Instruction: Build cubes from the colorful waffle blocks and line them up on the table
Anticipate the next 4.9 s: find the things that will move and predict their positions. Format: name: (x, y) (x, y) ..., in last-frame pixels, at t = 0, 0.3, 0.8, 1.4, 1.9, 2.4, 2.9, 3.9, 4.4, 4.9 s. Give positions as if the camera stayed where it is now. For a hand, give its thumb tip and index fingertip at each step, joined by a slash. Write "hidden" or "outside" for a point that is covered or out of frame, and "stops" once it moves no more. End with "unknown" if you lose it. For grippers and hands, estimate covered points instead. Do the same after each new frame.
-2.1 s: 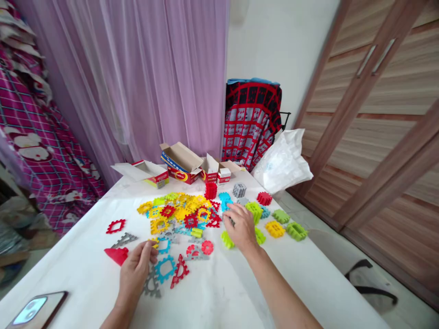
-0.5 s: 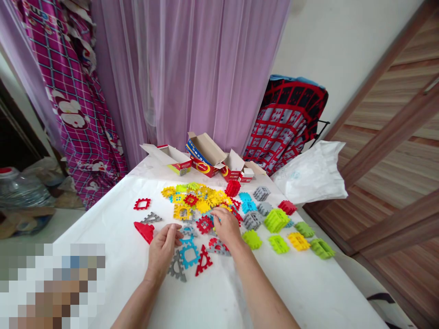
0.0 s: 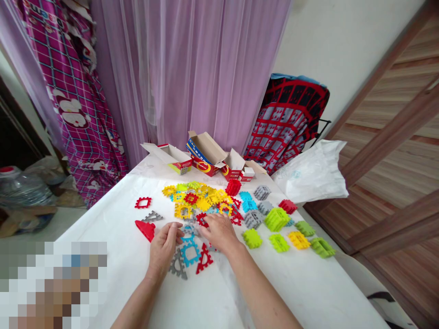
red window-pattern square piece: (202, 220) (205, 228) (207, 218) (195, 228) (196, 226) (193, 227) (190, 222) (228, 193) (234, 182) (234, 183)
left hand: (177, 222)/(182, 227) (184, 224)/(185, 228) (186, 227)/(186, 229) (190, 228)/(189, 231) (192, 230)/(189, 235) (188, 226)/(185, 233) (186, 226)/(183, 232) (178, 223)/(181, 226) stops
right hand: (202, 225)/(204, 225) (215, 219)/(212, 222) (212, 221)/(208, 224) (201, 226)/(200, 220) (201, 227)/(200, 223) (202, 235)/(199, 219) (195, 236)/(201, 220) (229, 201)/(233, 199) (237, 182)/(242, 184) (235, 183)/(239, 186)

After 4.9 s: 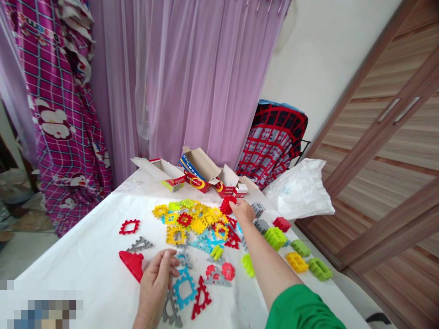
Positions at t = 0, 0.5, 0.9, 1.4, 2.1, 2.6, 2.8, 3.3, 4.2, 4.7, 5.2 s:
red triangle frame piece: (201, 298) (201, 298) (201, 298) (201, 298) (201, 298) (201, 298) (200, 298) (193, 268) (189, 265) (187, 261) (192, 263)
left hand: (172, 251)/(176, 253) (172, 251)/(175, 253) (171, 252)/(174, 253) (174, 250)/(176, 253) (183, 267)/(182, 266) (189, 289)/(188, 277) (198, 304)/(198, 275) (188, 271)/(191, 253) (182, 277)/(186, 258) (180, 280)/(186, 260) (189, 280)/(189, 259)
right hand: (230, 201)/(235, 204) (229, 201)/(234, 203) (232, 203)/(235, 204) (219, 232)/(216, 236) (204, 262)/(202, 267) (215, 259)/(210, 261) (216, 259)/(210, 260) (203, 270)/(199, 253) (218, 256)/(210, 251) (225, 265)/(218, 257) (232, 275)/(223, 271)

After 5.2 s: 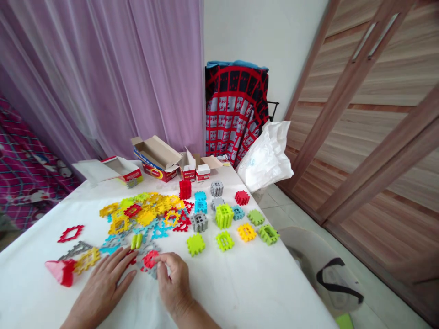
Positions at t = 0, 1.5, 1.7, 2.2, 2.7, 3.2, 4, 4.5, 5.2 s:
pale blue solid square piece: hidden hidden hidden (150, 222) (148, 224) (150, 221) (154, 251) (154, 253) (146, 261)
left hand: (132, 273)/(138, 253) (150, 230)/(146, 223) (149, 231)/(147, 219) (152, 229)/(146, 220) (149, 230)/(147, 221) (147, 224)/(146, 223) (145, 257)/(151, 252) (139, 253)/(144, 250) (140, 259)/(142, 266)
right hand: (163, 263)/(154, 262) (156, 263)/(149, 265) (156, 263)/(147, 265) (156, 264)/(144, 267) (156, 265)/(144, 267) (155, 267)/(144, 267) (160, 249)/(160, 247) (160, 255)/(164, 242) (156, 259)/(157, 249)

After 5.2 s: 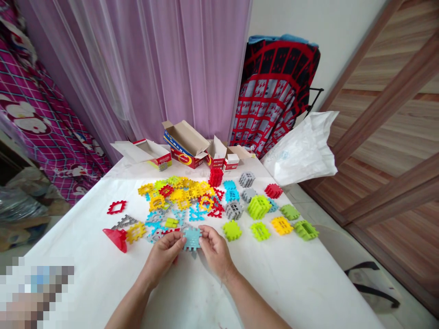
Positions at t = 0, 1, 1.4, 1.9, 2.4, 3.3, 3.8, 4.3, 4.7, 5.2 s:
pale blue solid square piece: (192, 239) (191, 239) (193, 243) (210, 223) (209, 227) stops
blue open square piece: hidden hidden hidden hidden hidden (156, 218) (156, 218) (157, 214) (151, 202) (192, 229)
blue cross-pattern piece: hidden hidden hidden hidden hidden hidden hidden hidden (149, 205) (197, 216)
left hand: (189, 237)/(186, 243) (189, 240)/(186, 242) (191, 243)/(187, 242) (178, 232)/(180, 242) (163, 224)/(170, 232) (137, 222)/(137, 219) (153, 227)/(154, 218) (157, 218)/(154, 203) (153, 206)/(156, 195) (193, 223)/(193, 218)
right hand: (199, 238)/(197, 229) (195, 251)/(195, 228) (195, 253)/(194, 229) (208, 233)/(209, 215) (209, 236)/(209, 221) (195, 238)/(189, 240) (194, 239)/(187, 239) (194, 239)/(186, 239) (194, 237)/(187, 238) (205, 231)/(201, 219)

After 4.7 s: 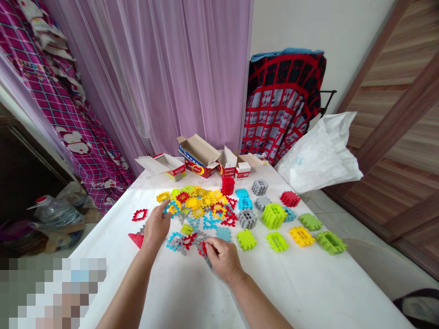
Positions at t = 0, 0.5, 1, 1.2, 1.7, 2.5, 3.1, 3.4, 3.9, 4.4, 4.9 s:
blue open square piece: (170, 209) (207, 235) (204, 232) (198, 231) (199, 232) (244, 194) (247, 201) stops
blue cross-pattern piece: (168, 212) (211, 223) (211, 222) (211, 223) hidden hidden hidden hidden hidden hidden hidden
left hand: (171, 213)/(174, 203) (207, 230)/(208, 225) (191, 221)/(206, 223) (183, 223)/(198, 224) (181, 225)/(200, 225) (165, 224)/(182, 213) (173, 224)/(186, 214) (172, 225)/(184, 214) (175, 226)/(184, 215) (174, 225)/(184, 213) (171, 225)/(174, 219)
right hand: (210, 244)/(203, 245) (219, 237)/(215, 225) (219, 237)/(214, 227) (215, 240)/(213, 227) (199, 241)/(200, 223) (246, 197)/(244, 187) (250, 206)/(247, 197) (249, 207)/(246, 198) (249, 207)/(247, 199) (241, 185)/(238, 187) (210, 243)/(205, 246)

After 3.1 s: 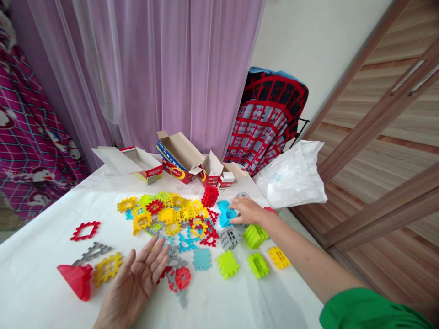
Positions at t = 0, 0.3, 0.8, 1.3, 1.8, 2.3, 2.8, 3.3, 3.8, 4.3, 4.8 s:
red triangular roof piece: (76, 279) (76, 279) (76, 279) (76, 279) (76, 279) (83, 268) (114, 246) (118, 249) (117, 247) (113, 247) (113, 246)
left hand: (137, 249)/(157, 235) (134, 251)/(154, 234) (138, 251)/(154, 234) (138, 250)/(154, 233) (133, 254)/(138, 242) (105, 266)/(91, 252) (120, 246)/(119, 233) (119, 252)/(119, 241) (107, 254)/(112, 242) (106, 256)/(107, 241) (137, 226)/(139, 214)
right hand: (231, 222)/(228, 211) (230, 223)/(228, 212) (230, 224)/(228, 213) (230, 201)/(225, 203) (186, 275)/(178, 279) (185, 278)/(176, 279) (177, 268)/(168, 271) (176, 268)/(168, 271) (176, 269)/(168, 277) (176, 269)/(168, 275) (180, 261)/(172, 267)

